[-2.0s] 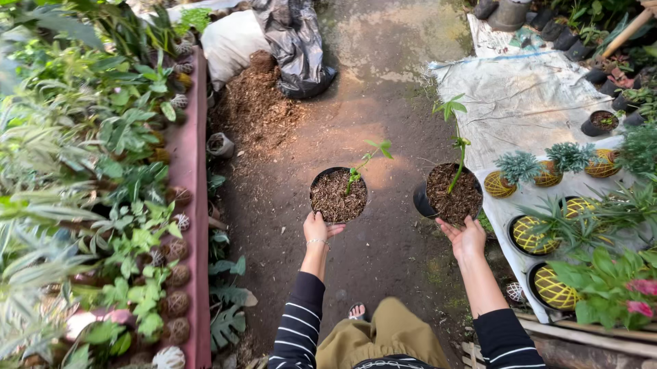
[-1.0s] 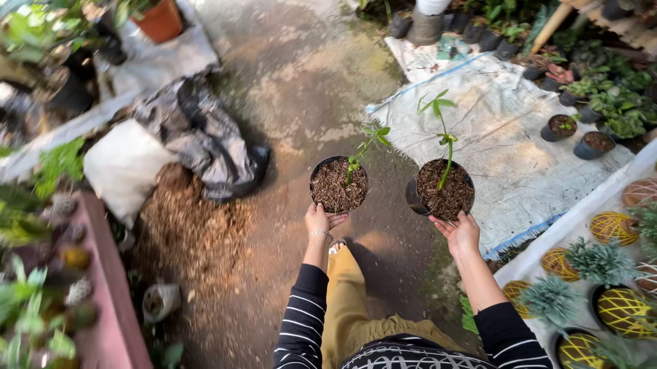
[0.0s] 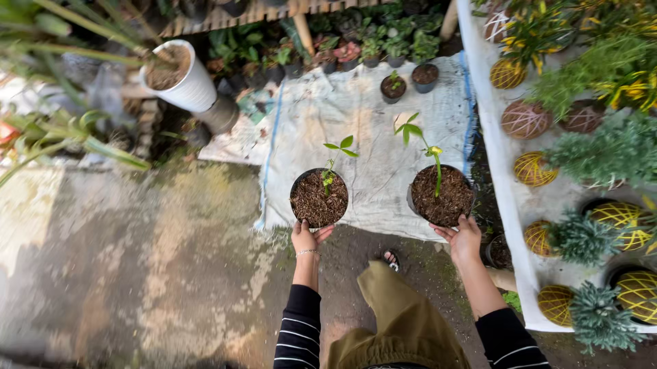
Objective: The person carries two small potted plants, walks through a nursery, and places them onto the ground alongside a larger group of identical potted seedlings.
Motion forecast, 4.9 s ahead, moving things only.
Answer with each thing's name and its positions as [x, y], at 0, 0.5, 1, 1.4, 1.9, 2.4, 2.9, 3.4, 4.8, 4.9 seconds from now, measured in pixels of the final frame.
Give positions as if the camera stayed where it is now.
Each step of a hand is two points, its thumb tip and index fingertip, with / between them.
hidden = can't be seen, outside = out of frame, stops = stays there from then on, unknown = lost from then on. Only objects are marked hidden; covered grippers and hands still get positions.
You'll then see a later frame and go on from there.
black pot with three-leaf seedling: [319, 198] [346, 108] [364, 83] [375, 100] [382, 113] stops
black pot with tall curved seedling: [441, 196] [449, 154] [428, 111] [436, 115] [439, 122] [436, 114] stops
left hand: [303, 221]/[306, 217] [329, 126]/[334, 127] [347, 91]/[348, 93] [362, 103]/[362, 105] [370, 114]/[369, 116] [369, 110]/[365, 107] [414, 125]/[418, 122] [430, 119]/[435, 110] [433, 111]/[437, 104] [434, 111]/[439, 102]
right hand: [464, 216]/[458, 212] [464, 159]/[459, 158] [435, 108]/[439, 109] [444, 110]/[446, 112] [448, 119]/[452, 120] [435, 103]/[446, 102] [439, 110]/[441, 109] [440, 116]/[442, 115] [441, 115]/[450, 111] [439, 114]/[448, 110]

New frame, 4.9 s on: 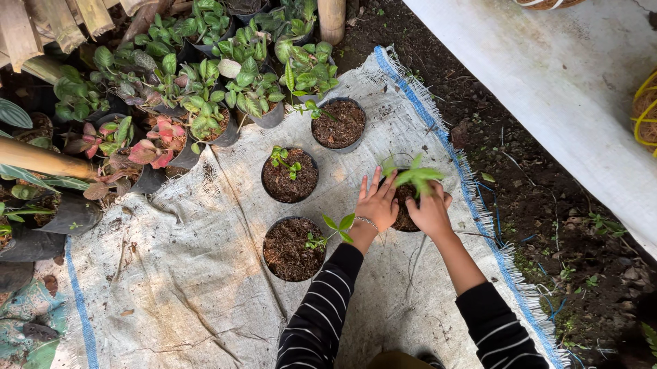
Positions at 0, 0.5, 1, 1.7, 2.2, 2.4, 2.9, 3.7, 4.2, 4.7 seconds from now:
black pot with tall curved seedling: [407, 201] [407, 201] [407, 201] [407, 201] [407, 201] [407, 201] [407, 201] [407, 201] [402, 190] [391, 173]
left hand: [396, 202]/[395, 178] [398, 220]/[397, 193] [404, 229]/[406, 204] [404, 224]/[405, 202] [404, 230]/[404, 204] [406, 233]/[403, 207] [392, 230]/[390, 206] [391, 274]/[394, 256] [256, 215]/[260, 218] [276, 194]/[268, 192]
right hand: [409, 201]/[418, 183] [406, 217]/[417, 185] [407, 220]/[411, 205] [414, 233]/[411, 215] [418, 230]/[417, 209] [414, 230]/[413, 208] [434, 216]/[433, 199] [437, 213]/[456, 199] [433, 207]/[433, 196] [420, 173]/[417, 161]

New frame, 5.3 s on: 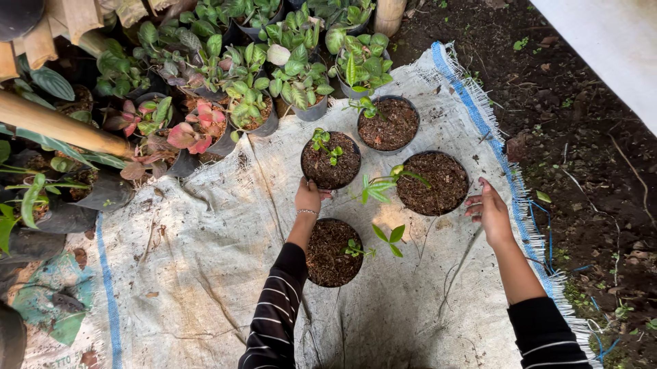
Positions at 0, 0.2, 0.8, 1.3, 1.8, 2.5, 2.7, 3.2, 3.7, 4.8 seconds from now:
black pot with tall curved seedling: [432, 183] [432, 185] [487, 169] [487, 175] [487, 175] [487, 175] [487, 175] [487, 175] [487, 175] [484, 150]
dark pot with upright seedling: [388, 125] [388, 125] [388, 125] [388, 125] [388, 125] [432, 92] [446, 87] stops
left hand: [311, 181]/[305, 176] [313, 177]/[314, 174] [302, 183]/[295, 182] [294, 193]/[290, 190] [283, 234]/[279, 231] [299, 256]/[296, 247] stops
right hand: [484, 186]/[479, 178] [465, 196]/[468, 187] [521, 183]/[520, 174] [543, 182]/[551, 169] [427, 123]/[436, 112] [461, 100]/[452, 101] [472, 95]/[468, 93] [482, 86]/[492, 81] [494, 229]/[487, 231] [506, 174]/[518, 165]

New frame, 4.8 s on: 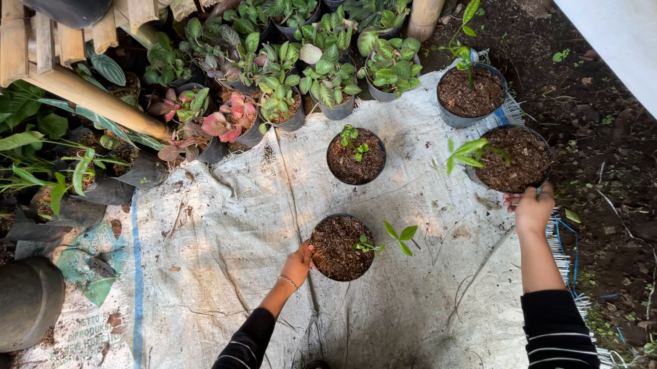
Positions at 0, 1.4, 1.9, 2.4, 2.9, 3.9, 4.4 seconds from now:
black pot with three-leaf seedling: [342, 247] [342, 247] [342, 247] [342, 247] [342, 247] [520, 244] [547, 250]
black pot with short leafy seedling: [356, 156] [383, 141] [407, 131] stops
left hand: [312, 247]/[311, 239] [313, 246]/[311, 238] [313, 245]/[313, 238] [312, 245]/[309, 238] [313, 267]/[315, 263] [413, 244]/[407, 232] [387, 250]/[386, 238]
right hand: [532, 187]/[547, 179] [406, 153]/[401, 148] [429, 143]/[426, 140] [413, 176]/[420, 170] [352, 218]/[349, 213] [502, 274]/[522, 274] [514, 268]/[523, 264]

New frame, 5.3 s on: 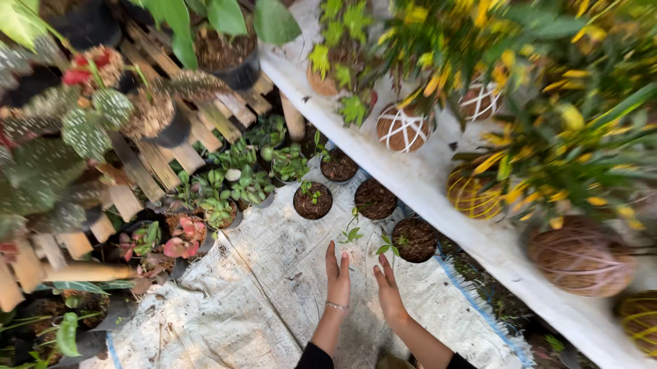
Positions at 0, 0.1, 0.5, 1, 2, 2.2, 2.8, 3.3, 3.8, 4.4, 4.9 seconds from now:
left hand: [345, 254]/[332, 242] [350, 257]/[335, 243] [416, 293]/[388, 269] outside unknown
right hand: [376, 267]/[383, 256] [388, 267]/[394, 252] [483, 313]/[482, 290] outside unknown

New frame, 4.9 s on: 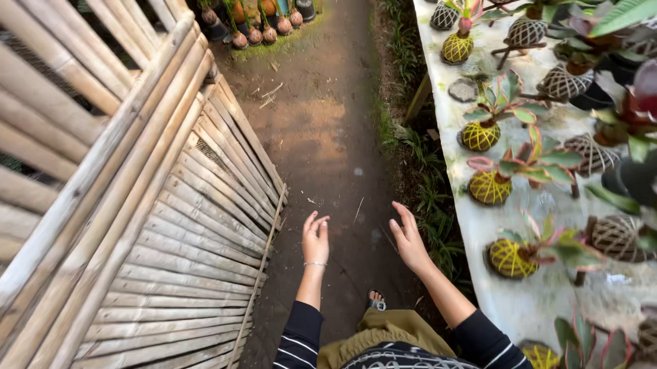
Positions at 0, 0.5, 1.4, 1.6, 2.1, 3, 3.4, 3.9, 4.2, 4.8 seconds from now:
left hand: [324, 223]/[327, 218] [317, 140]/[313, 143] [265, 8]/[265, 10] outside/[243, 2] outside outside outside outside outside outside
right hand: [393, 221]/[393, 203] [377, 109]/[376, 99] outside outside outside outside outside outside outside outside

